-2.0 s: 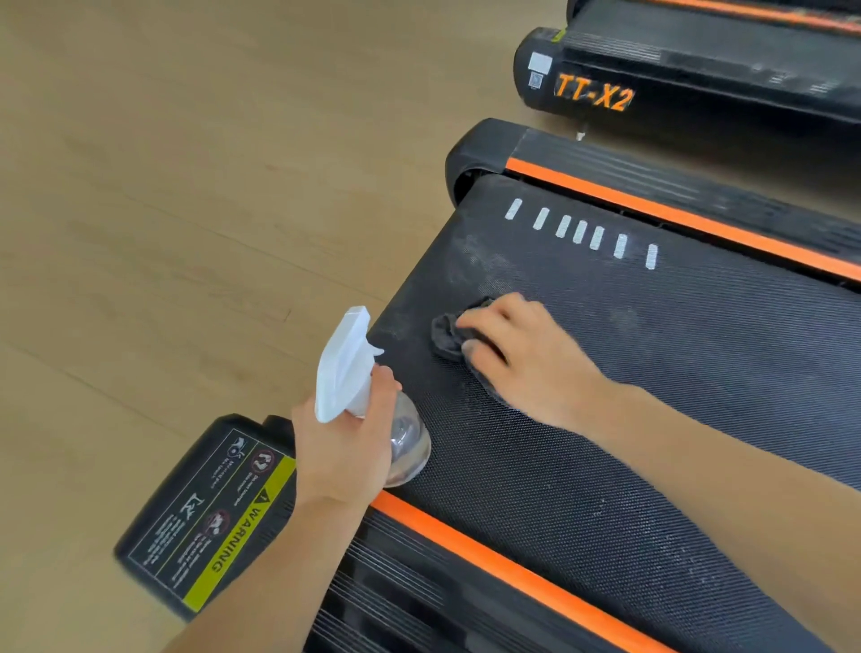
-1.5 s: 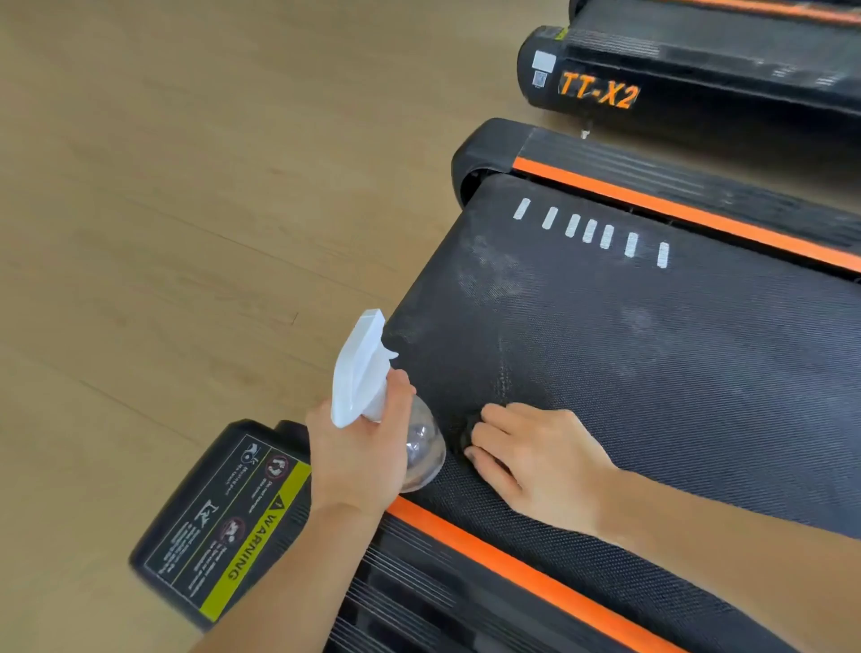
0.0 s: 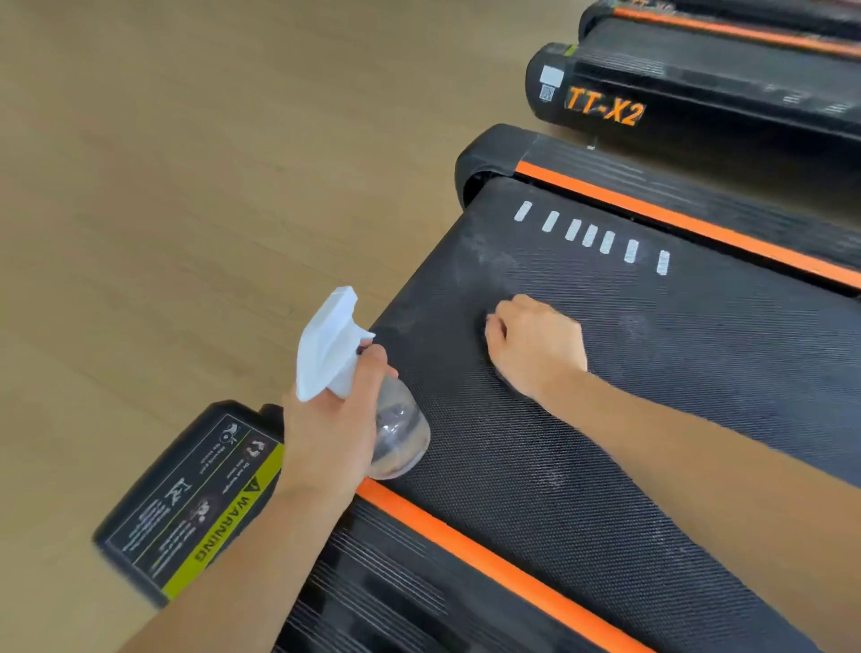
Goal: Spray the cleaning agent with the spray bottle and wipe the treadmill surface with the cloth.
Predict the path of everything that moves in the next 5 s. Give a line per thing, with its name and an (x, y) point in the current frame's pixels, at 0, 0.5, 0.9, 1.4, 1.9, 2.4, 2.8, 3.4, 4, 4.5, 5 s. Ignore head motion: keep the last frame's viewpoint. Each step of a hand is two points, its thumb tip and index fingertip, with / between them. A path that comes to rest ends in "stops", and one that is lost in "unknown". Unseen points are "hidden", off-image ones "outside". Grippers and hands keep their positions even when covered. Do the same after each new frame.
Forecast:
clear spray bottle with white trigger head: (366, 390) (335, 384) (318, 349) (285, 334) (217, 339) (218, 340) (214, 335) (232, 332) (283, 345) (291, 264) (354, 201)
black and pink cloth: (518, 339) (479, 426) (479, 424) (421, 260) (399, 306) (357, 369) (334, 394) (327, 396) (350, 376) (357, 365) (361, 326)
left hand: (368, 343)/(386, 363) (366, 315)/(361, 349) (361, 283)/(351, 318) (303, 288)/(288, 283) (229, 296)/(203, 303) (213, 299)/(192, 299) (210, 299)/(192, 302) (244, 298)/(208, 291) (310, 297)/(275, 315) (320, 252)/(319, 243) (395, 184)/(394, 196)
right hand: (493, 311)/(506, 335) (453, 413)/(467, 433) (454, 410)/(473, 434) (400, 246)/(417, 265) (366, 294)/(384, 303) (371, 370)/(355, 364) (341, 398)/(326, 400) (326, 399)/(318, 403) (370, 391)/(340, 378) (333, 385)/(324, 393) (351, 343)/(357, 320)

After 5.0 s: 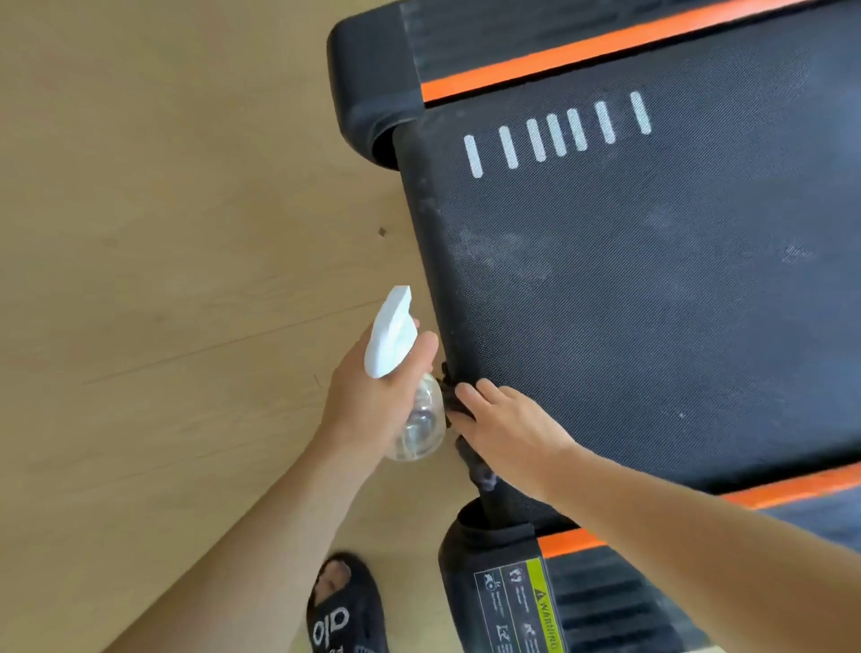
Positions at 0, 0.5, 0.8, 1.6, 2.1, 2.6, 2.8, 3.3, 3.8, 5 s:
clear spray bottle with white trigger head: (405, 380) (433, 303) (401, 299) (407, 357) (392, 333) (448, 375) (445, 366) (425, 325) (396, 277) (387, 237)
black and pink cloth: (470, 425) (540, 277) (549, 298) (498, 437) (475, 375) (585, 403) (627, 437) (572, 356) (522, 401) (627, 256)
left hand: (424, 331)/(418, 328) (472, 262)/(465, 266) (453, 272)/(443, 288) (480, 379)/(454, 366) (461, 344)/(420, 343) (524, 384)/(466, 378) (521, 375)/(461, 369) (491, 326)/(450, 327) (438, 270)/(421, 271) (427, 207)/(403, 220)
right hand: (482, 450)/(459, 421) (515, 305)/(532, 267) (519, 293)/(538, 277) (465, 438)/(470, 431) (432, 391)/(445, 388) (573, 390)/(589, 374) (625, 416)/(643, 427) (558, 323)/(575, 329) (503, 368)/(512, 381) (623, 235)/(639, 241)

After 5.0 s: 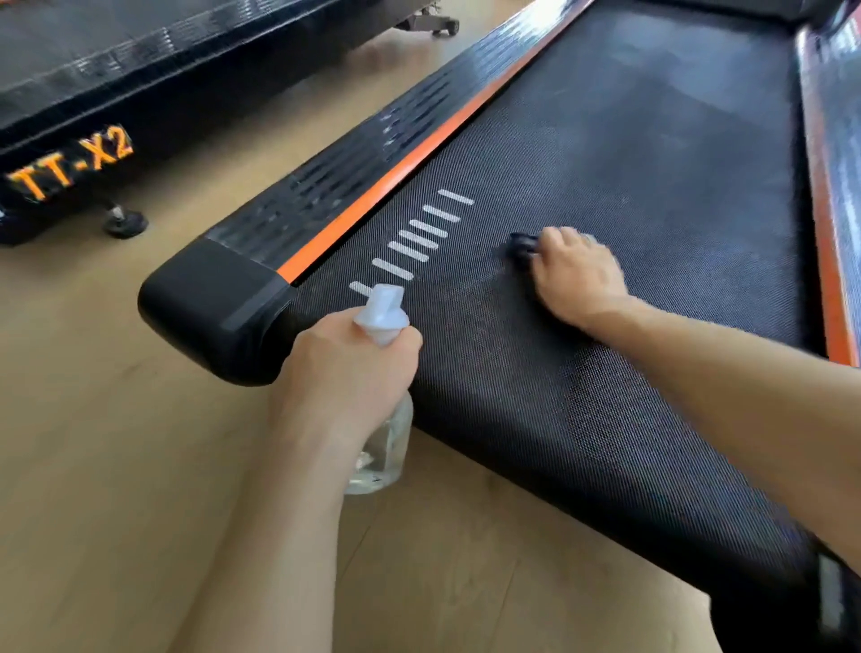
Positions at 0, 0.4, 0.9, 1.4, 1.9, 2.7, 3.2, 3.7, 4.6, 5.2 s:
clear spray bottle with white trigger head: (377, 393) (385, 385) (428, 384) (431, 379) (409, 385) (305, 389) (261, 400) (270, 414) (239, 447) (208, 459)
black and pink cloth: (554, 267) (477, 370) (523, 362) (545, 327) (544, 310) (417, 318) (485, 280) (462, 270) (397, 356) (433, 395)
left hand: (395, 327)/(382, 357) (410, 320)/(396, 348) (464, 319)/(442, 352) (457, 320)/(435, 343) (428, 315)/(412, 348) (329, 340)/(311, 358) (265, 344)/(247, 369) (290, 356)/(280, 373) (256, 382)/(225, 407) (248, 374)/(210, 417)
right hand: (538, 255)/(549, 252) (415, 391)/(424, 381) (461, 362)/(472, 361) (512, 315)/(523, 317) (511, 290)/(522, 290) (380, 322)/(396, 326) (466, 258)/(479, 267) (431, 253)/(445, 260) (366, 378)/(372, 375) (405, 423)/(413, 421)

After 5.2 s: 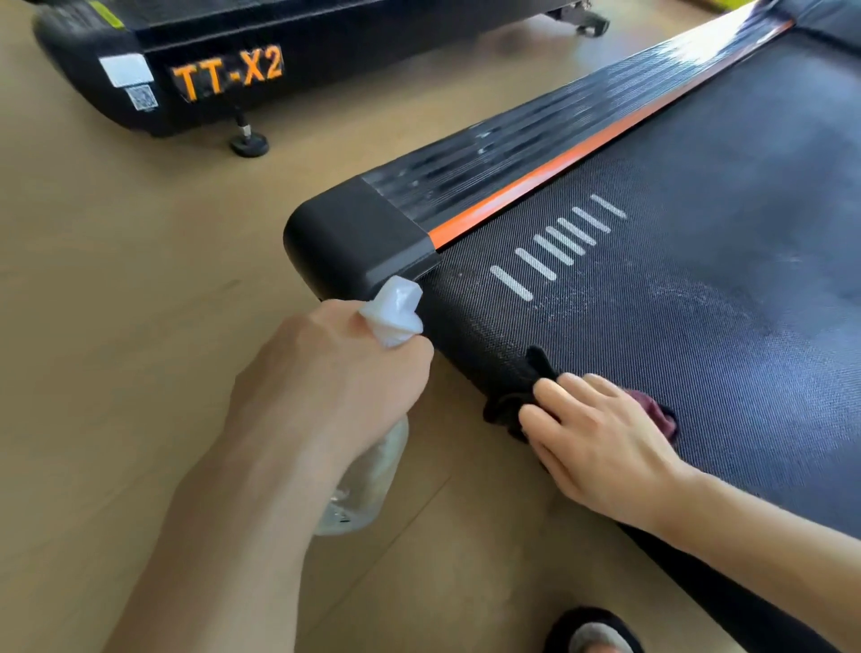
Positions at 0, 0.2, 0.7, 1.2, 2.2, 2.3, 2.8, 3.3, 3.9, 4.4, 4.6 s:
clear spray bottle with white trigger head: (373, 409) (376, 398) (378, 404) (481, 354) (467, 340) (472, 323) (495, 241) (504, 114) (497, 115) (506, 110) (509, 105)
black and pink cloth: (572, 409) (483, 332) (502, 314) (554, 303) (578, 368) (580, 369) (576, 254) (556, 269) (563, 246) (602, 224) (555, 261)
left hand: (425, 334)/(387, 368) (417, 319)/(377, 354) (407, 330)/(402, 359) (507, 302)/(512, 330) (502, 276)/(469, 323) (509, 263)/(470, 304) (550, 187)/(510, 215) (543, 88)/(529, 103) (528, 98)/(525, 119) (533, 103)/(532, 113) (538, 94)/(530, 110)
right hand: (531, 428)/(543, 429) (446, 363)/(439, 355) (457, 317)/(470, 314) (504, 279)/(519, 287) (536, 363)/(557, 377) (536, 368)/(558, 381) (539, 238)/(549, 248) (514, 263)/(529, 270) (521, 237)/(533, 242) (578, 199)/(582, 210) (516, 251)/(529, 265)

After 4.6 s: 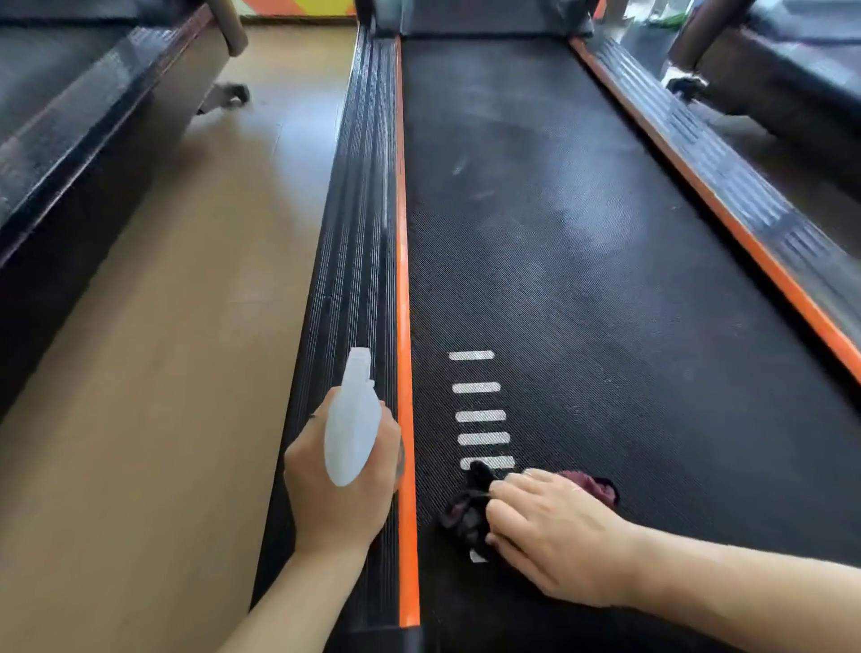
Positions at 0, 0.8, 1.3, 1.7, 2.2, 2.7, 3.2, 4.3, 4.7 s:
clear spray bottle with white trigger head: (365, 434) (418, 399) (474, 407) (489, 390) (492, 390) (478, 361) (399, 311) stops
black and pink cloth: (525, 508) (563, 385) (537, 513) (555, 472) (607, 403) (596, 443) (583, 299) (495, 362) (497, 345)
left hand: (385, 403)/(384, 412) (442, 364)/(440, 369) (509, 363)/(509, 373) (544, 335)/(523, 365) (541, 339)/(518, 376) (516, 319)/(501, 341) (415, 303)/(422, 291) (413, 299)/(404, 320) (414, 299)/(402, 319)
right hand: (485, 532)/(507, 531) (525, 380)/(535, 384) (509, 537)/(528, 535) (507, 472)/(520, 477) (565, 393)/(579, 400) (547, 450)/(563, 453) (548, 285)/(556, 289) (467, 374)/(481, 374) (462, 347)/(472, 349)

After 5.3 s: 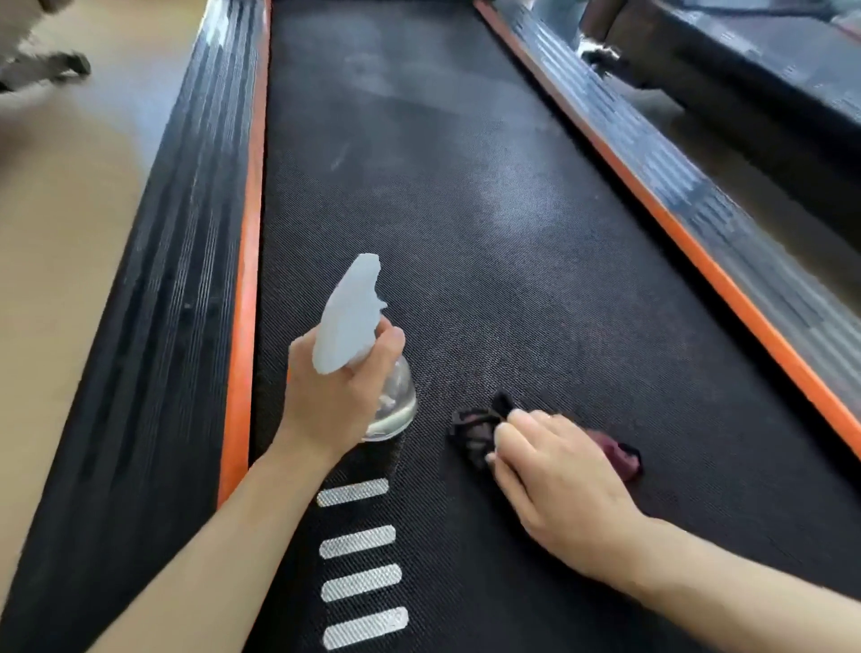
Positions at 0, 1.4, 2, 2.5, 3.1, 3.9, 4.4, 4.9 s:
clear spray bottle with white trigger head: (366, 353) (289, 317) (299, 316) (309, 252) (243, 185) (202, 219) (200, 219) (204, 227)
black and pink cloth: (542, 443) (454, 338) (437, 337) (445, 335) (354, 295) (342, 328) (317, 274) (331, 195)
left hand: (396, 329)/(393, 341) (299, 268)/(313, 273) (322, 283)/(329, 301) (338, 211)/(335, 217) (291, 166)/(290, 174) (248, 199)/(244, 225) (247, 206)/(236, 213) (238, 187)/(236, 239)
right hand: (490, 449)/(510, 464) (418, 339)/(436, 345) (391, 348)/(404, 349) (399, 375)/(408, 363) (315, 311)/(320, 308) (296, 345)/(301, 349) (267, 295)/(270, 301) (308, 193)/(307, 201)

